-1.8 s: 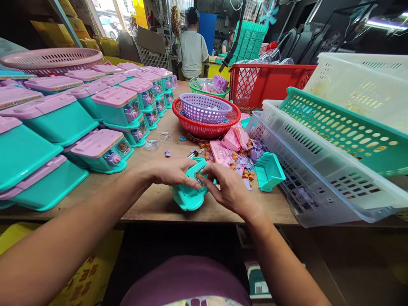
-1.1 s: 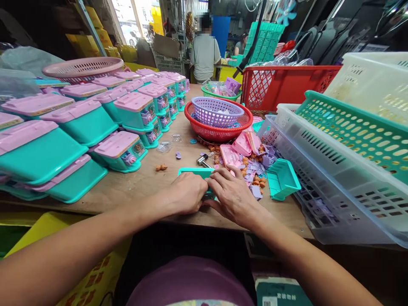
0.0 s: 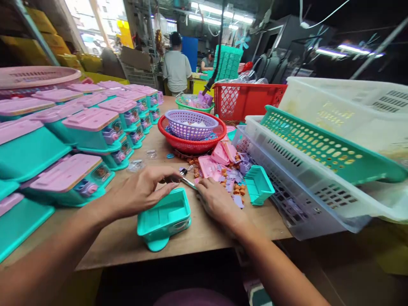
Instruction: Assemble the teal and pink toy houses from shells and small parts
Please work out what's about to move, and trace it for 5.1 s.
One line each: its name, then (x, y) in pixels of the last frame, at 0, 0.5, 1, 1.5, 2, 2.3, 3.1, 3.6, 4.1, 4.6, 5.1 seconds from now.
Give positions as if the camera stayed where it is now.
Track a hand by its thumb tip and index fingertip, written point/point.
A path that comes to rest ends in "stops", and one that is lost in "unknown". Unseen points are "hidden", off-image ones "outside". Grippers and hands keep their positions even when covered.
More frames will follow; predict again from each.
teal toy house shell: (164, 218) (164, 218) (167, 208) (165, 216) (163, 211) (161, 212) (172, 205) (177, 203) (196, 180) stops
left hand: (177, 185)/(182, 179) (208, 177)/(208, 179) (152, 234)/(164, 221) (168, 233)/(157, 231) (169, 233)/(150, 237) (172, 235)/(148, 238) (174, 231)/(165, 231) (181, 226)/(171, 228) (206, 201)/(195, 200) (248, 163)/(244, 164) (247, 166)/(243, 159)
right hand: (200, 193)/(195, 190) (232, 178)/(227, 176) (214, 180)/(212, 176) (183, 220)/(171, 210) (172, 215)/(172, 217) (171, 216)/(173, 217) (171, 226)/(176, 230) (182, 220)/(183, 222) (243, 163)/(242, 163) (239, 170)/(235, 163) (244, 182)/(244, 181)

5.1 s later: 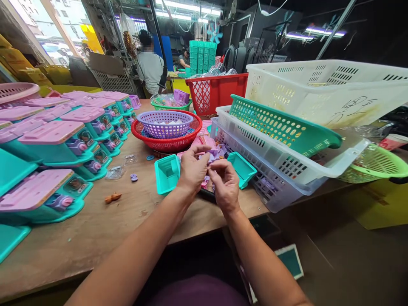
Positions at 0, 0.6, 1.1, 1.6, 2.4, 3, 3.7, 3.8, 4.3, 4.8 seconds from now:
teal toy house shell: (168, 173) (174, 177) (166, 172) (166, 172) (158, 183) (153, 190) (150, 203) (150, 203) (149, 200) (153, 195)
purple plastic house part: hidden hidden hidden hidden (192, 207) (168, 196) (168, 217) (167, 218) (172, 219) (174, 215)
left hand: (214, 154)/(211, 148) (185, 194)/(183, 172) (206, 180)/(222, 160) (197, 171)/(206, 151) unknown
right hand: (212, 169)/(212, 168) (204, 187)/(202, 169) (210, 171)/(206, 162) (204, 170)/(203, 156) (190, 211)/(192, 207) (173, 203)/(171, 188) (172, 222)/(167, 211) (173, 223)/(167, 212) (179, 222)/(170, 213) (182, 216)/(170, 208)

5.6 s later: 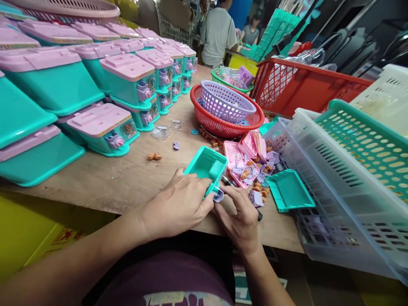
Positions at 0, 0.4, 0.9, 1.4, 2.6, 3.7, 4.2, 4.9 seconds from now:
teal toy house shell: (206, 170) (208, 171) (207, 169) (204, 171) (202, 178) (203, 177) (207, 195) (203, 182)
purple plastic house part: (218, 195) (218, 195) (217, 197) (213, 190) (193, 194) (195, 190) hidden hidden
left hand: (209, 198)/(209, 196) (215, 192)/(207, 192) (212, 189)/(206, 191) (218, 205)/(206, 193) (193, 201)/(199, 158) (192, 200)/(199, 159) (189, 214)/(199, 189) (192, 204)/(189, 161)
right hand: (217, 201)/(219, 188) (214, 202)/(217, 193) (216, 203)/(217, 195) (212, 198)/(214, 190) (197, 199)/(204, 191) (195, 199)/(206, 188) (197, 220)/(202, 209) (189, 208)/(189, 197)

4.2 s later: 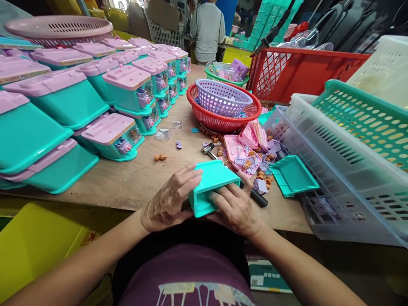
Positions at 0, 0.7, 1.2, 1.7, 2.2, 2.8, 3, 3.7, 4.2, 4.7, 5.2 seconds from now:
teal toy house shell: (212, 186) (208, 174) (196, 171) (198, 173) (208, 184) (209, 188) (202, 185) (199, 170) (198, 167) (188, 164) (188, 164)
purple plastic house part: hidden hidden (198, 184) (199, 188) hidden hidden hidden (195, 184) (199, 175) (194, 174) (196, 179)
left hand: (197, 205)/(203, 180) (199, 196)/(193, 157) (193, 182)/(185, 151) (197, 194)/(189, 158) (200, 207)/(201, 173) (199, 214)/(200, 181) (194, 205)/(194, 166) (194, 187)/(200, 173) (205, 178)/(196, 164) (200, 178)/(193, 167) (199, 182)/(195, 172)
right hand: (206, 209)/(209, 199) (197, 199)/(196, 190) (200, 190)/(197, 170) (199, 192)/(205, 180) (210, 208)/(207, 192) (207, 213)/(208, 199) (202, 206)/(206, 193) (222, 156)/(220, 158) (219, 174)/(221, 179) (215, 179)/(212, 183) (215, 180)/(212, 181)

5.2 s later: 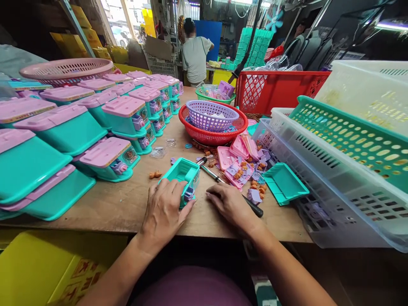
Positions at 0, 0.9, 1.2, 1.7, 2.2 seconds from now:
small pink knob: hidden hidden (204, 193) (194, 189) (195, 189)
left hand: (192, 197)/(188, 187) (189, 197)/(186, 189) (191, 196)/(183, 196) (191, 194)/(183, 196) (192, 194)/(185, 191)
right hand: (209, 194)/(207, 195) (209, 198)/(209, 200) (206, 193)/(205, 197) (201, 192)/(199, 196) (202, 191)/(199, 191)

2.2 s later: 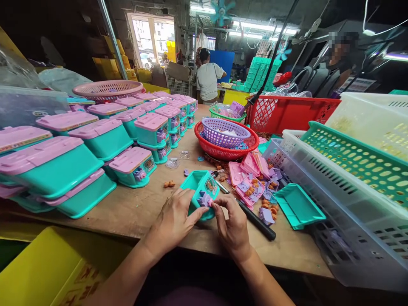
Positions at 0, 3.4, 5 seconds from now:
teal toy house shell: (200, 192) hidden (214, 189)
purple plastic house part: (204, 200) hidden (210, 194)

